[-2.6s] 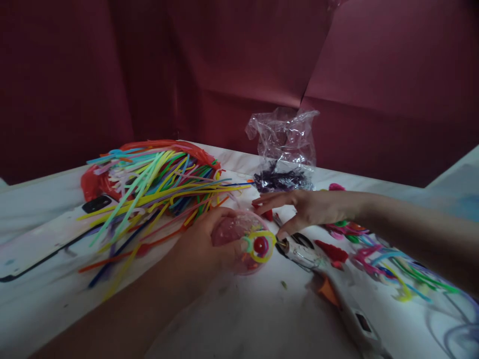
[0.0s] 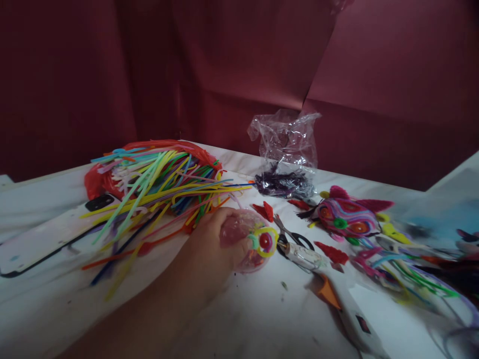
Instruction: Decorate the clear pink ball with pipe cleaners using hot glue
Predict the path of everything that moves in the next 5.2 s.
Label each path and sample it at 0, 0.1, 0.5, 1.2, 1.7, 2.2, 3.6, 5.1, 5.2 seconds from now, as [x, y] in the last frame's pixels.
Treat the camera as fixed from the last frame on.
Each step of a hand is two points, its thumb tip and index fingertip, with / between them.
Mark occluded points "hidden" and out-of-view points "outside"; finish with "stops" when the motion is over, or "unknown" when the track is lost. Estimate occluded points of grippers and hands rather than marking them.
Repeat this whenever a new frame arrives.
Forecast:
clear pink ball: [247, 240] [248, 240] [251, 238] [246, 229] [251, 238] [245, 238] stops
yellow pipe cleaner eye with red bead: [265, 241] [266, 240] [270, 237] [269, 231] [274, 238] [270, 232] [274, 239] [271, 243] [271, 243]
yellow pipe cleaner eye with red bead: hidden hidden hidden [274, 250] [246, 245] hidden [243, 237] [236, 235] [236, 235]
left hand: [250, 238]/[240, 215] [250, 238]/[240, 215] [255, 236]/[249, 213] [257, 217]/[256, 219] [263, 244]/[256, 243] unknown

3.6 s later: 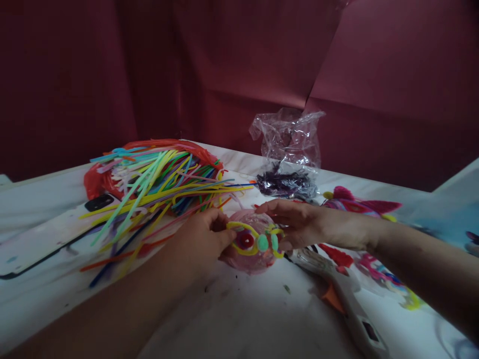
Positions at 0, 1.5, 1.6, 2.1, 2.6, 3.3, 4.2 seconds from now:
left hand: [243, 231]/[234, 232] [231, 228]/[224, 225] [231, 229]/[224, 224] [234, 235]/[229, 237] [247, 236]/[234, 235] [249, 242]/[241, 232] [233, 237]/[232, 232]
right hand: [281, 250]/[257, 218] [279, 245]/[252, 212] [279, 245]/[252, 212] [276, 245]/[251, 212] [269, 238]/[252, 214] [266, 243]/[255, 216] [265, 243]/[257, 217]

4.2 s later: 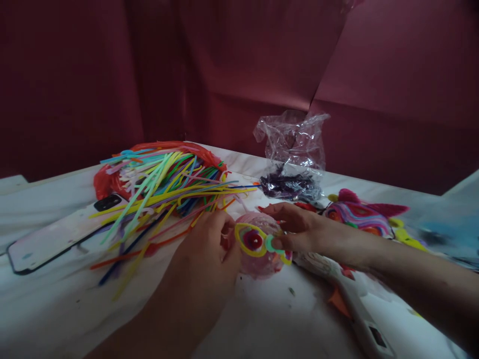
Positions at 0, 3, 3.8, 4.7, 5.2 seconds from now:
clear pink ball: [257, 244] [264, 235] [259, 230] stops
yellow pipe cleaner eye with red bead: [282, 249] [280, 239] [275, 224] [273, 226] [277, 221]
yellow pipe cleaner eye with red bead: [253, 240] [259, 235] [247, 228] stops
yellow pipe cleaner coil: hidden hidden [265, 228] [268, 315] [268, 315]
left hand: [239, 238]/[238, 233] [253, 235]/[265, 225] [253, 230]/[259, 230] [245, 227]/[249, 227] [243, 230]/[250, 229]

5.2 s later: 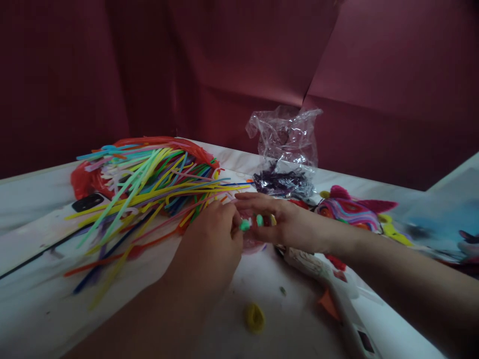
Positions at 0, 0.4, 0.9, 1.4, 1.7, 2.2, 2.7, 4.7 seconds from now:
clear pink ball: [251, 229] [252, 230] [253, 226] [256, 226] [261, 226] [255, 227] stops
yellow pipe cleaner eye with red bead: [241, 226] [243, 222] [246, 216] [249, 216] [251, 214] [253, 211] [248, 212] [244, 214]
purple pipe cleaner coil with bead: hidden hidden hidden [273, 276] [273, 279] [273, 282] [271, 281] [264, 218]
left hand: [233, 230]/[240, 229] [236, 222]/[237, 219] [241, 218]/[244, 217] [246, 214]/[253, 216] [265, 275]/[280, 280] [250, 213]/[251, 207] [249, 215]/[253, 214] [246, 214]/[243, 199]
right hand: [247, 232]/[227, 219] [251, 232]/[231, 209] [255, 225]/[238, 204] [273, 222]/[249, 196] [266, 221]/[245, 199] [264, 221]/[251, 201] [272, 223]/[251, 198] [261, 215]/[256, 201]

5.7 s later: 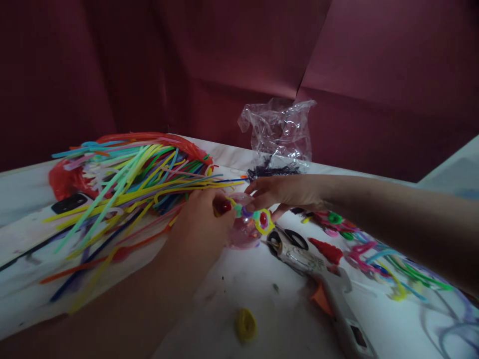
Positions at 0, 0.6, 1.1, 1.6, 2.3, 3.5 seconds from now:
clear pink ball: [242, 222] [239, 221] [247, 225] [243, 225] [233, 218] [241, 215]
yellow pipe cleaner eye with red bead: [263, 220] [256, 216] [267, 225] [257, 218] [246, 207] [252, 195]
yellow pipe cleaner eye with red bead: [225, 206] [217, 203] [234, 210] [222, 202] [209, 199] [228, 193]
purple pipe cleaner coil with bead: [247, 212] [239, 209] [255, 219] [240, 211] [223, 201] [238, 193]
left hand: [234, 208]/[230, 206] [224, 209]/[224, 206] [238, 211]/[227, 202] [245, 210]/[224, 205] [238, 207]/[214, 201] [244, 199]/[232, 190]
right hand: [243, 208]/[243, 200] [238, 209]/[235, 205] [249, 217]/[247, 202] [242, 211]/[243, 206] [257, 212]/[254, 201] [251, 204]/[262, 205]

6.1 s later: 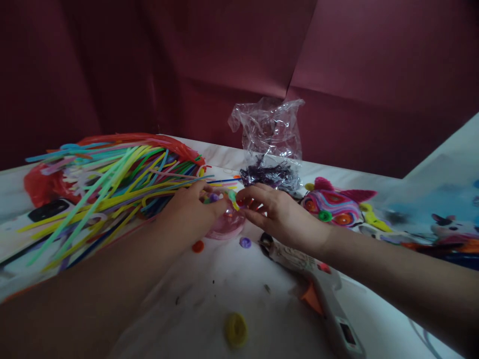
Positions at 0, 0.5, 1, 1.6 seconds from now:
yellow pipe cleaner eye with red bead: [235, 199] [234, 208] [238, 209] [244, 210]
yellow pipe cleaner eye with red bead: [206, 198] [202, 194] [209, 195] [218, 203]
purple pipe cleaner coil with bead: [214, 197] [209, 196] [215, 195] [180, 335]
right hand: [242, 210]/[236, 204] [252, 205]/[255, 207] [233, 203]/[228, 186] [237, 212]/[238, 198]

